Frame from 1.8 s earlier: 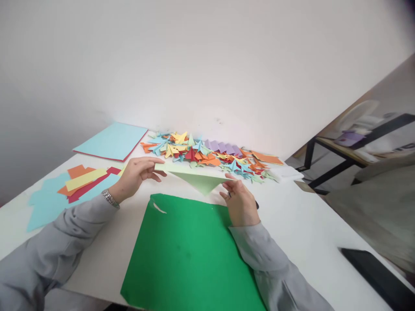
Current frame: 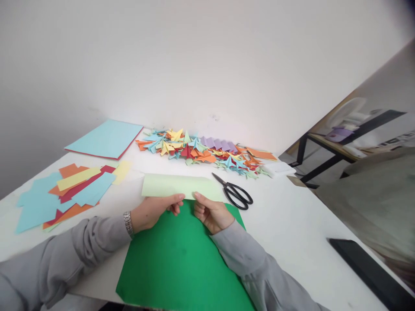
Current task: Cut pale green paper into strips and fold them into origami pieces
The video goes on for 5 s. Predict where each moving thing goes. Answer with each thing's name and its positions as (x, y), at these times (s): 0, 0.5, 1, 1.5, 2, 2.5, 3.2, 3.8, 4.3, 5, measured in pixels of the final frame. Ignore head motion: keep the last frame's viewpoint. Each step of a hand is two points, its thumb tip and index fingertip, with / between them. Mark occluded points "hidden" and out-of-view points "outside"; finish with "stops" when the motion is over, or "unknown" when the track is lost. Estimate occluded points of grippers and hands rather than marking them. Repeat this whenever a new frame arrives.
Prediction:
pale green paper sheet: (180, 187) (167, 175) (174, 183) (170, 184) (182, 181) (189, 170) (176, 178) (178, 180) (175, 175) (167, 166)
black-handled scissors: (232, 192) (232, 192) (232, 192) (232, 192) (232, 192) (232, 192) (232, 192) (232, 192) (228, 186) (227, 167)
left hand: (184, 195)/(182, 206) (173, 181)/(170, 189) (188, 205)/(184, 219) (182, 207)/(179, 210) (168, 190)/(166, 191) (139, 160)/(142, 160) (169, 165)/(170, 159) (170, 169)/(173, 163) (168, 167)/(170, 160) (162, 162)/(162, 155)
right hand: (193, 193)/(200, 202) (220, 179)/(226, 191) (198, 198)/(192, 199) (190, 205)/(185, 204) (203, 194)/(197, 193) (220, 182)/(218, 179) (200, 181)/(201, 180) (198, 183)/(200, 186) (231, 187)/(229, 186) (229, 163)/(220, 160)

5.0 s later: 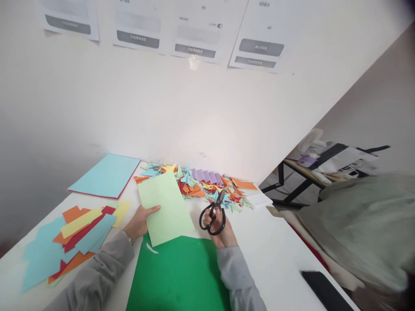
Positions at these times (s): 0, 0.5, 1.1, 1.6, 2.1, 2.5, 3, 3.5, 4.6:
pale green paper sheet: (165, 208) (157, 197) (155, 198) (156, 199) (160, 201) (160, 201) (158, 200) (156, 199) (154, 198)
black-handled scissors: (215, 213) (197, 229) (189, 237) (189, 237) (193, 234) (191, 234) (189, 235) (191, 236) (193, 236)
left hand: (161, 207)/(160, 196) (153, 197)/(155, 192) (151, 195)/(154, 192) (151, 196)/(155, 193) (155, 201)/(155, 190) (153, 198)/(158, 194) (155, 200)/(155, 190) (154, 199)/(153, 189) (152, 199)/(151, 191)
right hand: (216, 209)/(209, 203) (206, 217)/(186, 219) (197, 225)/(176, 229) (197, 225)/(175, 230) (202, 219)/(177, 212) (202, 222)/(178, 211) (194, 229)/(180, 233) (201, 221)/(177, 223) (206, 217)/(177, 212)

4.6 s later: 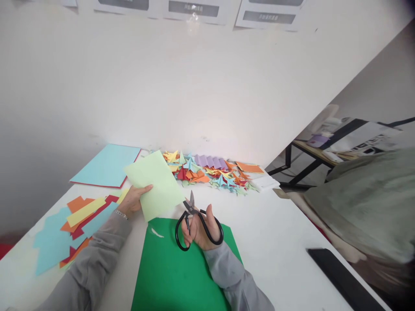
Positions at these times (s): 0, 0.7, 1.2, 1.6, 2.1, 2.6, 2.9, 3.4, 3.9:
pale green paper sheet: (156, 186) (159, 188) (156, 187) (159, 189) (155, 189) (162, 195) (162, 193) (160, 192) (163, 196)
left hand: (153, 187)/(152, 180) (156, 189)/(156, 180) (154, 188)/(154, 181) (156, 190)/(157, 182) (153, 190)/(154, 182) (159, 197)/(161, 188) (159, 194)/(160, 185) (158, 194)/(160, 185) (161, 196)/(162, 189)
right hand: (209, 202)/(180, 198) (207, 204)/(179, 205) (209, 203)/(181, 199) (204, 205)/(176, 207) (209, 204)/(178, 206) (204, 206)/(174, 222) (207, 204)/(177, 211) (209, 204)/(179, 208) (208, 204)/(179, 206)

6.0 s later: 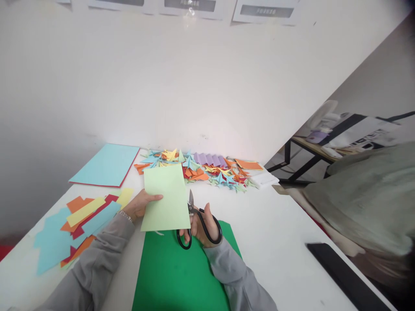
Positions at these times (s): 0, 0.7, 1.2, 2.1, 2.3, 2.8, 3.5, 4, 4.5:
pale green paper sheet: (166, 197) (163, 197) (167, 203) (164, 201) (165, 206) (165, 205) (168, 217) (168, 213) (168, 218)
left hand: (164, 198)/(166, 190) (162, 197)/(164, 190) (158, 191)/(164, 191) (161, 193)/(162, 188) (163, 196)/(165, 190) (163, 196)/(165, 190) (162, 195)/(166, 193) (162, 196)/(166, 191) (164, 199)/(168, 193)
right hand: (207, 201)/(178, 204) (209, 202)/(180, 203) (209, 200)/(183, 198) stops

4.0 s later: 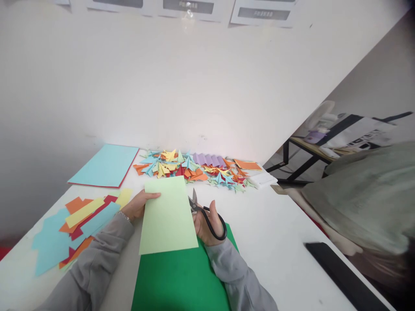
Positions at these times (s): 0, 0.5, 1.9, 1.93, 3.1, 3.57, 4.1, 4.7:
pale green paper sheet: (167, 213) (167, 218) (171, 227) (171, 228) (170, 227) (170, 229) (167, 217) (168, 222)
black-handled scissors: (202, 216) (201, 216) (204, 215) (204, 215) (204, 215) (204, 214) (212, 209) (204, 217)
right hand: (210, 198)/(184, 197) (208, 199)/(182, 198) (209, 198)/(185, 198) (209, 198)/(185, 198) (209, 199)/(185, 196) (212, 199)/(186, 195) (225, 196)/(196, 189) (216, 200)/(185, 197)

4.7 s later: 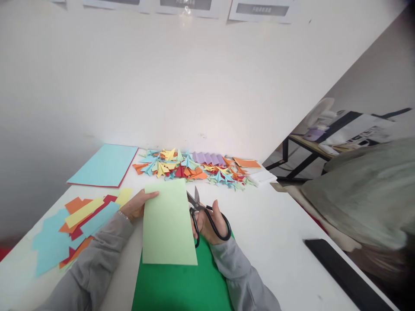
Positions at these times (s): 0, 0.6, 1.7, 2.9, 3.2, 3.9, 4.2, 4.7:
pale green paper sheet: (168, 221) (164, 218) (161, 214) (168, 228) (169, 229) (169, 228) (165, 229) (169, 231)
left hand: (160, 196)/(164, 191) (160, 196)/(160, 191) (156, 193)/(156, 188) (161, 196)/(166, 196) (164, 199)/(170, 196) (164, 201)/(169, 194) (165, 204)/(170, 195) (167, 205)/(171, 194)
right hand: (215, 198)/(184, 196) (218, 199)/(186, 197) (213, 200)/(181, 206) (217, 198)/(188, 205) (218, 198)/(188, 203) (218, 198)/(190, 207) (218, 198)/(189, 215) (217, 199)/(188, 203)

